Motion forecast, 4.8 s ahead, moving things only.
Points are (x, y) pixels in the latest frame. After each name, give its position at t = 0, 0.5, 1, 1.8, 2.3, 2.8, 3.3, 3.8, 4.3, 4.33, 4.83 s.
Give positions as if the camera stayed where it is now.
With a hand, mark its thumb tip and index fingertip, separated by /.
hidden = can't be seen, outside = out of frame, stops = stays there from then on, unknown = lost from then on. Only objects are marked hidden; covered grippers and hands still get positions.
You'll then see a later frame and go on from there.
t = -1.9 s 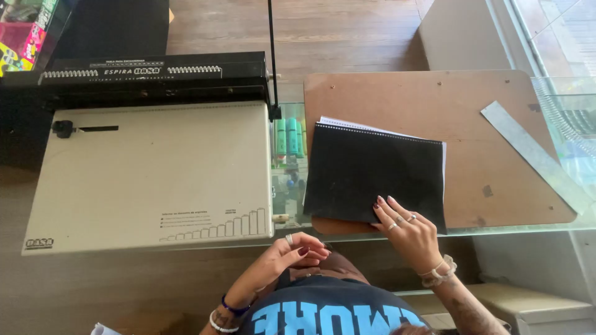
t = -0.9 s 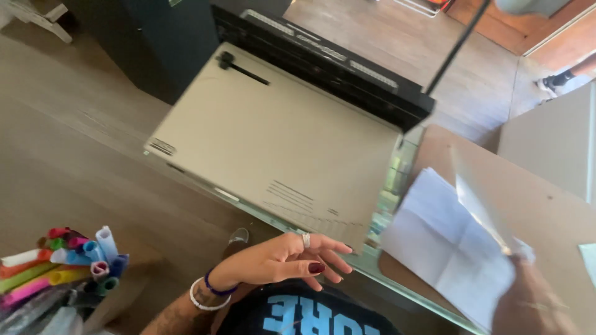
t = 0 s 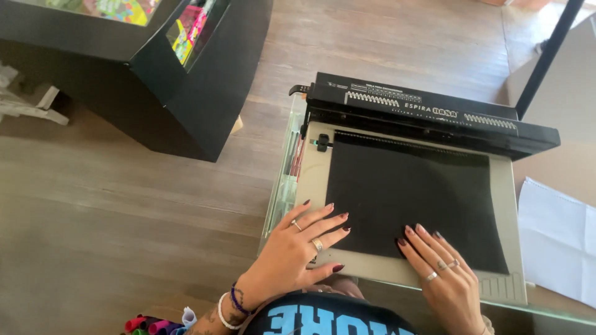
black plastic binding cover: (412, 198) (407, 194) (406, 195) (403, 194) (403, 192) (403, 190) (401, 191) (406, 193) (406, 198) (407, 198) (407, 190)
black binding machine lever: (553, 47) (553, 47) (553, 47) (553, 47) (553, 47) (553, 47) (553, 47) (557, 48) (553, 44) (554, 44) (581, 54)
left hand: (340, 262)/(349, 230) (331, 243)/(340, 223) (334, 252)/(343, 224) (342, 251)/(350, 214) (370, 228)/(379, 188) (367, 223)/(377, 183) (370, 232)/(375, 187) (389, 239)/(392, 185) (392, 238)/(398, 185) (392, 239)/(398, 186) (397, 228)/(392, 169)
right hand: (433, 258)/(402, 241) (410, 260)/(397, 237) (403, 255)/(411, 224) (413, 249)/(419, 216) (422, 244)/(430, 208) (427, 240)/(436, 203) (440, 241)/(448, 201) (527, 68)/(520, 73) (529, 60)/(527, 63) (534, 61)/(529, 60) (463, 212)/(461, 181)

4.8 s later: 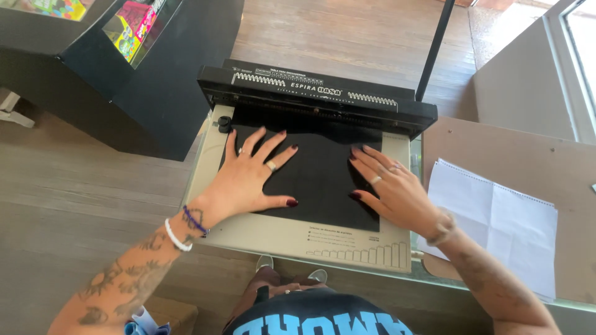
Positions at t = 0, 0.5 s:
left hand: (295, 203)/(293, 149) (308, 200)/(307, 141)
right hand: (357, 186)/(353, 156) (365, 182)/(369, 144)

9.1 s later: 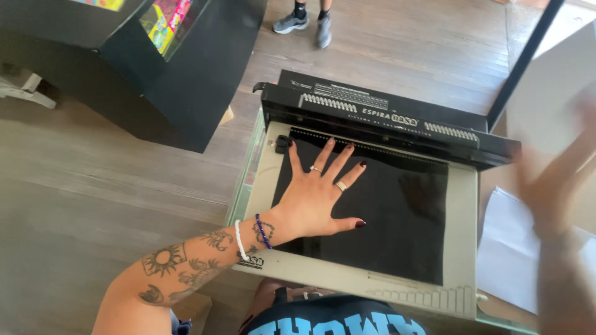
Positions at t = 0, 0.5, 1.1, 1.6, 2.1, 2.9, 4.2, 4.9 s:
left hand: (363, 225)/(364, 165) (362, 224)/(365, 166) (336, 238)/(349, 180) (339, 245)/(353, 179) (341, 248)/(354, 178) (344, 246)/(357, 175) (346, 243)/(351, 178) (351, 235)/(351, 170)

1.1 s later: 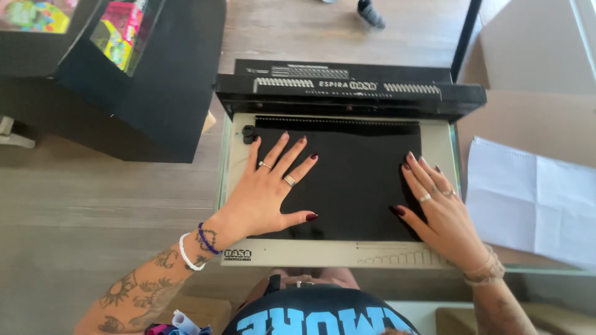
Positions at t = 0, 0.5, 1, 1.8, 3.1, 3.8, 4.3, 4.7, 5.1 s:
black plastic binding cover: (337, 180) (334, 180) (338, 180) (339, 177) (336, 180) (337, 170) (336, 169) (336, 164) (340, 165)
left hand: (315, 216)/(316, 157) (320, 223)/(319, 155) (322, 225)/(320, 154) (324, 223)/(323, 151) (326, 220)/(318, 155) (330, 211)/(317, 147) (328, 209)/(320, 144) (326, 206)/(319, 142) (333, 206)/(325, 140)
right hand: (398, 209)/(403, 166) (400, 212)/(404, 168) (398, 180)/(413, 137) (402, 176)/(416, 139) (392, 199)/(407, 142) (394, 187)/(411, 136) (393, 195)/(397, 150) (395, 189)/(404, 146) (401, 188)/(410, 145)

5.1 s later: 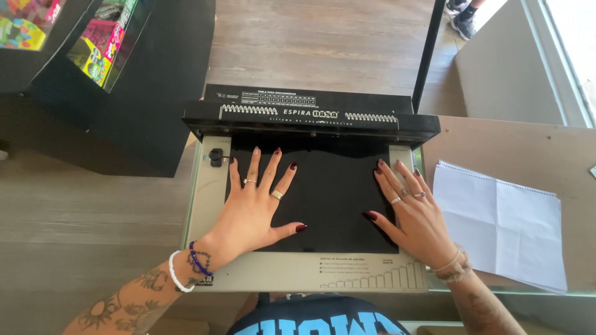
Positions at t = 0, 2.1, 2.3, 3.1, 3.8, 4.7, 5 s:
black plastic binding cover: (309, 190) (300, 189) (300, 187) (300, 187) (301, 192) (301, 198) (302, 206)
black binding machine lever: (431, 39) (505, 55) (526, 138) (448, 278) (471, 277) hidden hidden
left hand: (302, 230)/(294, 165) (332, 237)/(329, 168) (333, 234)/(329, 167) (330, 234)/(329, 168) (331, 237)/(331, 170) (332, 249)/(329, 180) (331, 259)/(330, 188)
right hand: (368, 213)/(375, 171) outside (586, 134)/outside outside outside unknown

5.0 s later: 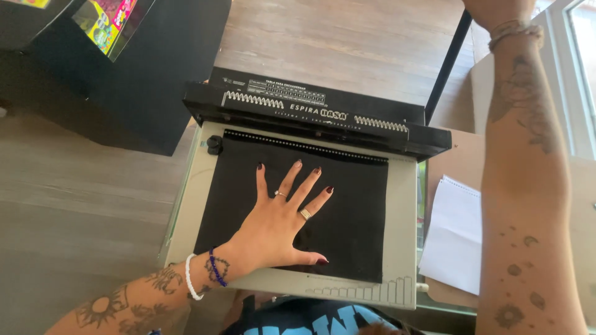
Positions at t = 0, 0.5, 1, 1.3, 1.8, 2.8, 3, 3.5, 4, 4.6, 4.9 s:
black plastic binding cover: (298, 205) (292, 235) (322, 272) outside outside outside outside outside outside outside hidden
white punched paper sheet: (458, 237) (458, 237) (458, 237) (458, 237) (458, 237) (536, 259) (541, 262) (551, 265) outside (422, 239) (478, 125)
left hand: (321, 261)/(329, 190) (317, 284)/(333, 223) (327, 319)/(366, 272) outside outside/(475, 331) (439, 272)/(441, 221) (439, 272)/(439, 227) (443, 272)/(440, 230) outside (392, 278)/(382, 224) (262, 218)/(198, 146)

